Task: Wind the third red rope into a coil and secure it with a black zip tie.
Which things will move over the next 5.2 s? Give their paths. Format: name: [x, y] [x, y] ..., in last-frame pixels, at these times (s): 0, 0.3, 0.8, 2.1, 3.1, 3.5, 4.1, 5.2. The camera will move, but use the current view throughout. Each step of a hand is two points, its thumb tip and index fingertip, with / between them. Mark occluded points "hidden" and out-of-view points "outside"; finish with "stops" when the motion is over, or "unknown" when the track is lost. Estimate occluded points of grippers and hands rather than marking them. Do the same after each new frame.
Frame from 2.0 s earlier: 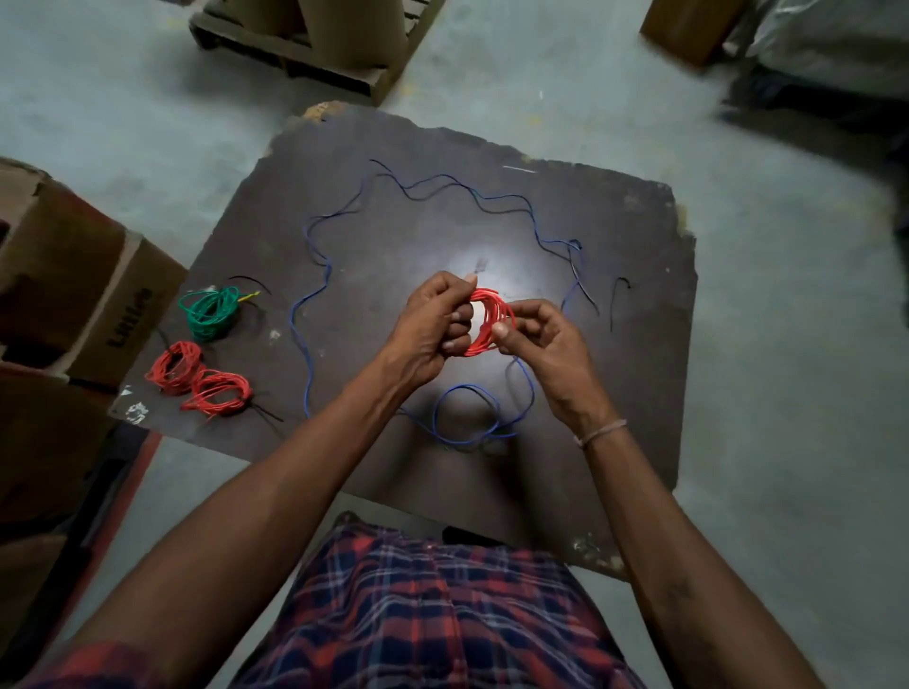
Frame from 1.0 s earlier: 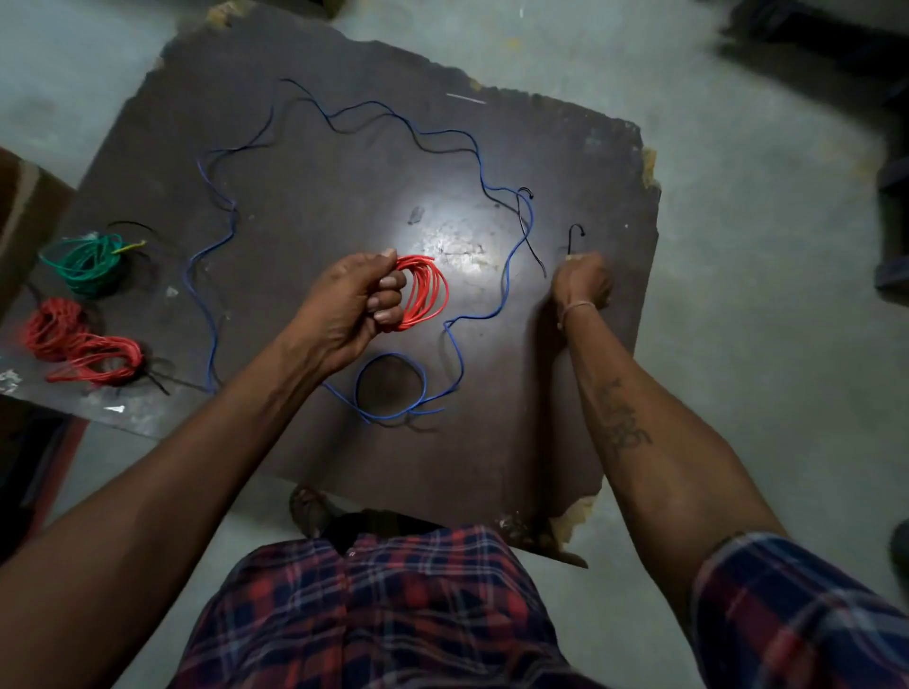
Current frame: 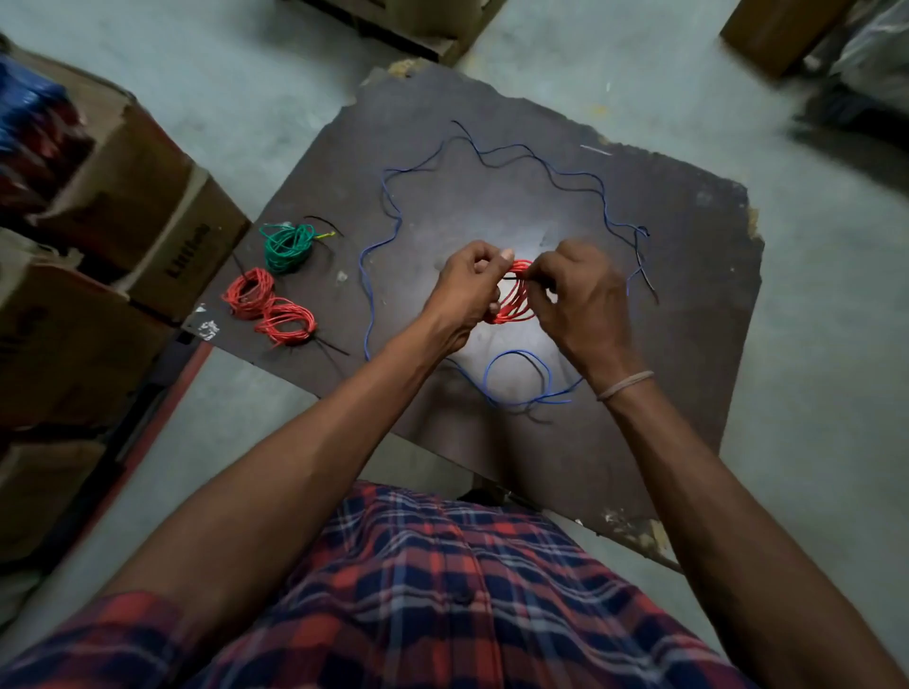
red rope coil: [510, 293] [489, 291] [462, 295] [435, 293] [436, 297] [435, 296] [438, 297] [451, 292]
black zip tie: [521, 278] [495, 273] [497, 239] [440, 247] [442, 246] [441, 246] [444, 247] [471, 252]
left hand: [507, 250]/[502, 267] [488, 248]/[482, 263] [459, 257]/[449, 250] [435, 244]/[431, 250] [443, 246]/[439, 252] [442, 245]/[441, 249] [450, 246]/[449, 251] [466, 250]/[465, 253]
right hand: [539, 273]/[541, 280] [521, 276]/[518, 285] [482, 254]/[524, 232] [464, 242]/[463, 239] [467, 241]/[467, 247] [465, 242]/[467, 248] [464, 240]/[465, 247] [474, 239]/[480, 241]

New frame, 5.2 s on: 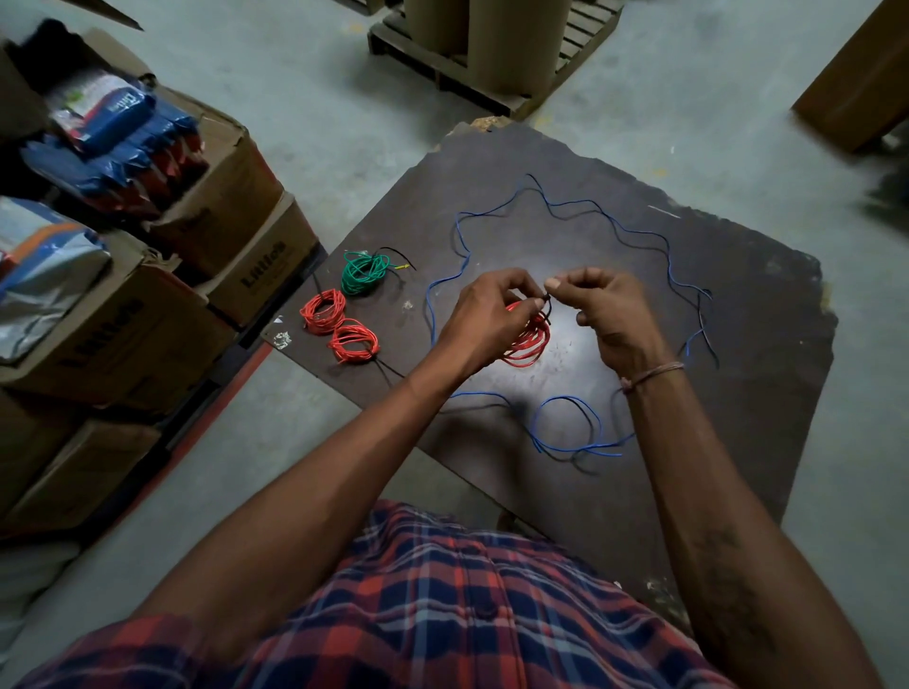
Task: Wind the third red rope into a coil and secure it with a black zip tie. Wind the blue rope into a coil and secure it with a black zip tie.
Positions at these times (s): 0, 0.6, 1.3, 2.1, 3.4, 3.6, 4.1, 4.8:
red rope coil: [525, 335] [506, 308] [413, 249] [414, 237] [406, 231] stops
blue rope: [561, 313] [561, 313] [561, 313] [561, 313] [562, 420] [564, 414] [590, 365] [529, 336]
black zip tie: [548, 300] [530, 265] [432, 213] [427, 205] stops
left hand: [540, 296]/[539, 299] [515, 275]/[512, 281] [416, 222]/[414, 226] [412, 217]/[408, 221] [541, 423]/[545, 417] [549, 426]/[558, 422] [574, 355]/[577, 372] [538, 267]/[546, 274]
right hand: [547, 286]/[554, 289] [556, 227]/[557, 231] [439, 180]/[446, 195] [456, 287]/[459, 297] [601, 431]/[612, 436] [588, 427]/[593, 421] [631, 361]/[625, 355] [531, 356]/[515, 341]

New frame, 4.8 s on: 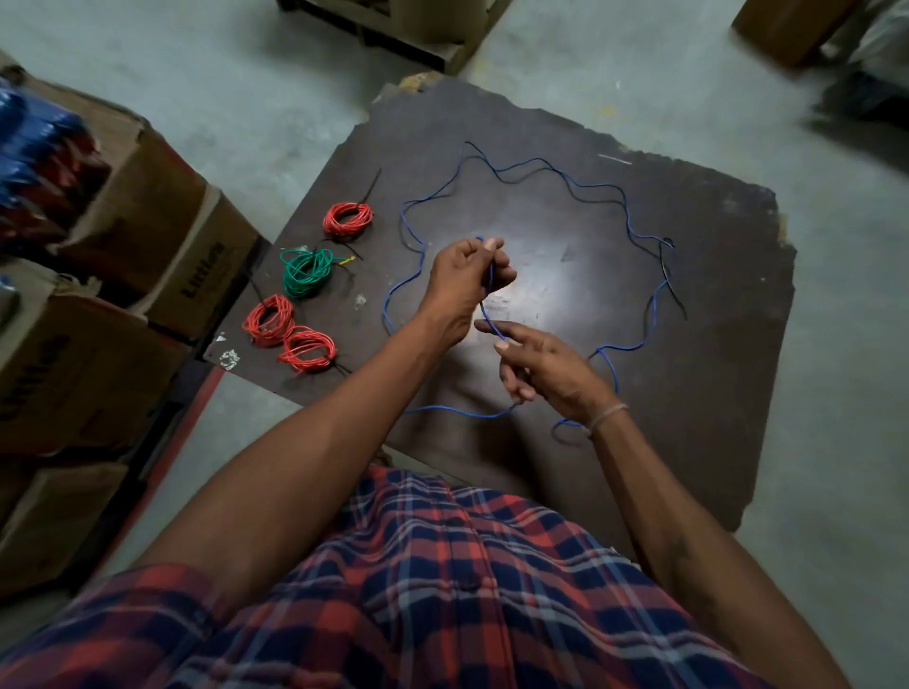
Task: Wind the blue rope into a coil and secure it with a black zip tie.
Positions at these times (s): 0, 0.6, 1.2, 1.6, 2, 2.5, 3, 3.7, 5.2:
blue rope: [494, 315] [502, 304] [458, 310] [441, 314] [462, 286] [424, 276] [457, 300] [416, 282] [439, 258]
left hand: [491, 246]/[501, 254] [479, 297]/[484, 318] [432, 273]/[457, 271] [424, 267]/[432, 267] [428, 296]/[457, 301] [416, 246]/[440, 255] [436, 302]/[448, 323] [409, 262]/[430, 284] [407, 229]/[440, 250]
right hand: [497, 345]/[478, 330] [509, 282]/[511, 297] [465, 329]/[460, 345] [451, 355]/[434, 350] [505, 235]/[494, 250] [405, 347]/[404, 378] [504, 252]/[498, 271] [430, 363]/[439, 370] [445, 250]/[440, 281]

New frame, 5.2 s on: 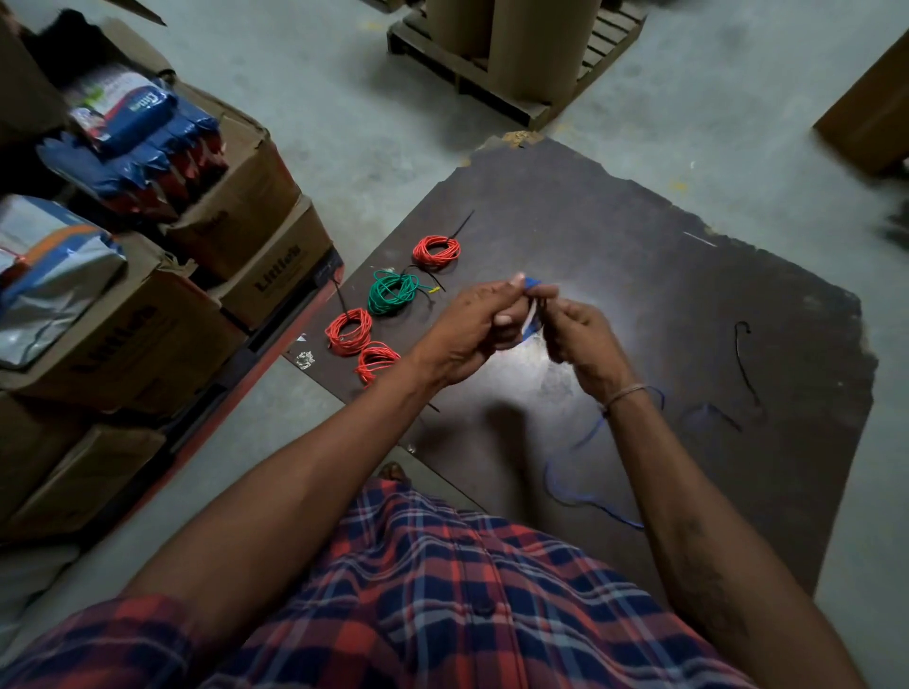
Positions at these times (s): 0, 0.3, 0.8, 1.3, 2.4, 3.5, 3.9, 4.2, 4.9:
blue rope: [531, 305] [501, 295] [534, 326] [525, 301] [558, 320] [570, 324] [581, 341] [575, 360] [529, 322]
left hand: [524, 279]/[548, 302] [499, 266]/[527, 279] [539, 318]/[533, 352] [523, 279]/[553, 293] [545, 296]/[588, 300] [562, 301]/[600, 310] [586, 341]/[570, 371] [579, 342]/[600, 369] [537, 323]/[538, 351]
right hand: [544, 301]/[536, 329] [496, 373]/[495, 396] [577, 333]/[578, 339] [527, 376]/[512, 382] [565, 419]/[553, 431] [575, 432]/[568, 442] [630, 383]/[615, 386] [614, 328]/[616, 344] [564, 388]/[563, 394]

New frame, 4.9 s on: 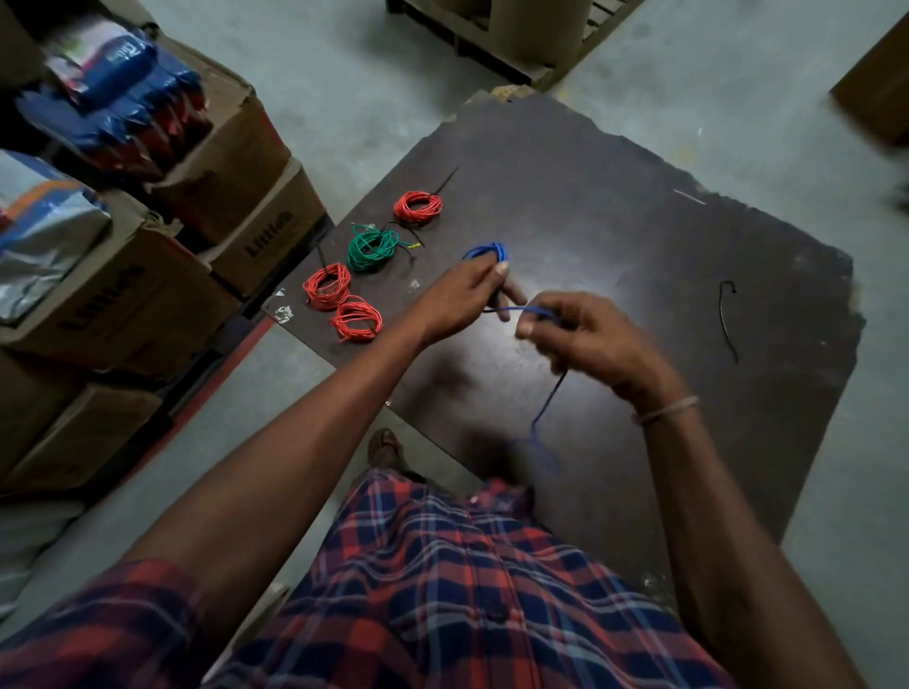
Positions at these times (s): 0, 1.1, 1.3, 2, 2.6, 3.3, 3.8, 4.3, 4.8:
blue rope: [491, 261] [488, 306] [509, 340] [479, 273] [530, 320] [606, 301] [605, 331] [555, 346] [518, 366]
black zip tie: [721, 320] [721, 320] [721, 320] [721, 320] [721, 320] [721, 320] [721, 320] [698, 314] [610, 361]
left hand: [502, 265]/[505, 296] [500, 305]/[497, 350] [507, 324]/[520, 352] [490, 263]/[501, 301] [520, 273]/[536, 310] [603, 265]/[592, 273] [601, 301]/[599, 305] [548, 316]/[548, 322] [510, 336]/[506, 342]
right hand: [522, 326]/[522, 332] [529, 345]/[532, 349] [542, 306]/[548, 305] [518, 351]/[515, 356] [559, 291]/[561, 282] [630, 296]/[634, 284] [695, 324]/[693, 327] [713, 326]/[709, 328] [619, 376]/[617, 373]

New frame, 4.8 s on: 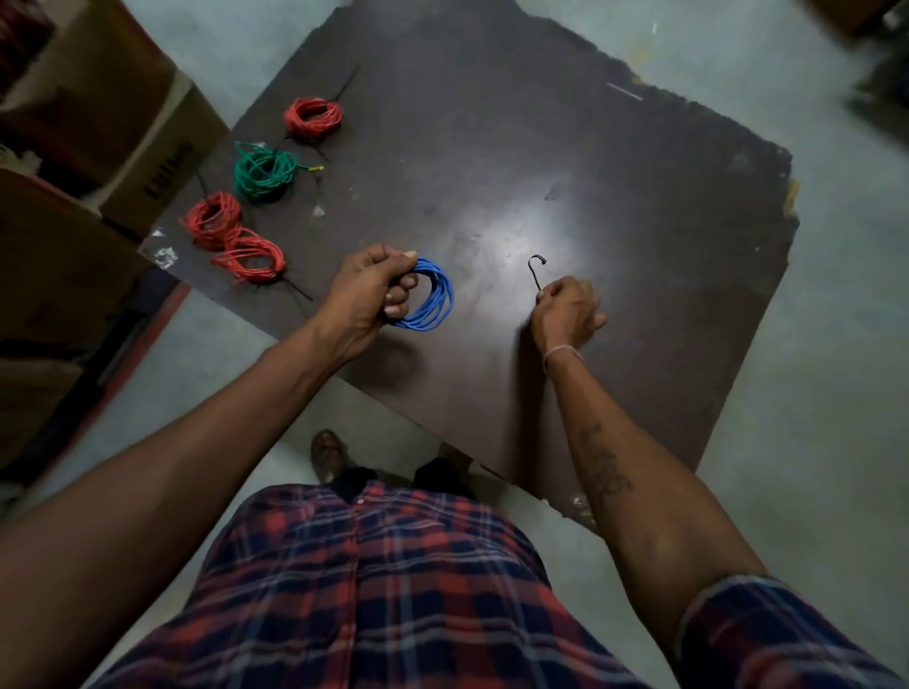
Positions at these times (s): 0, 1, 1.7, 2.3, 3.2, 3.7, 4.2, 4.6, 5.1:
blue rope: [423, 294] [313, 257] [299, 258] [280, 243] [286, 255] [289, 277] [281, 300] [271, 303] [267, 298]
black zip tie: [538, 284] [309, 229] [279, 227] [290, 233] [295, 226] [314, 218] [282, 235] [262, 239] [260, 234]
left hand: [412, 260]/[406, 267] [315, 201]/[303, 214] [292, 208]/[298, 229] [265, 192]/[270, 205] [279, 191]/[299, 205] [294, 212]/[307, 210] [276, 239]/[279, 240] [271, 238]/[265, 239] [269, 235]/[261, 234]
right hand: [548, 300]/[547, 297] [347, 244]/[341, 243] [306, 227]/[315, 261] [308, 230]/[308, 227] [310, 216]/[296, 201] [311, 197]/[333, 179] [289, 236]/[297, 233] [277, 236]/[275, 238] [276, 232]/[271, 242]

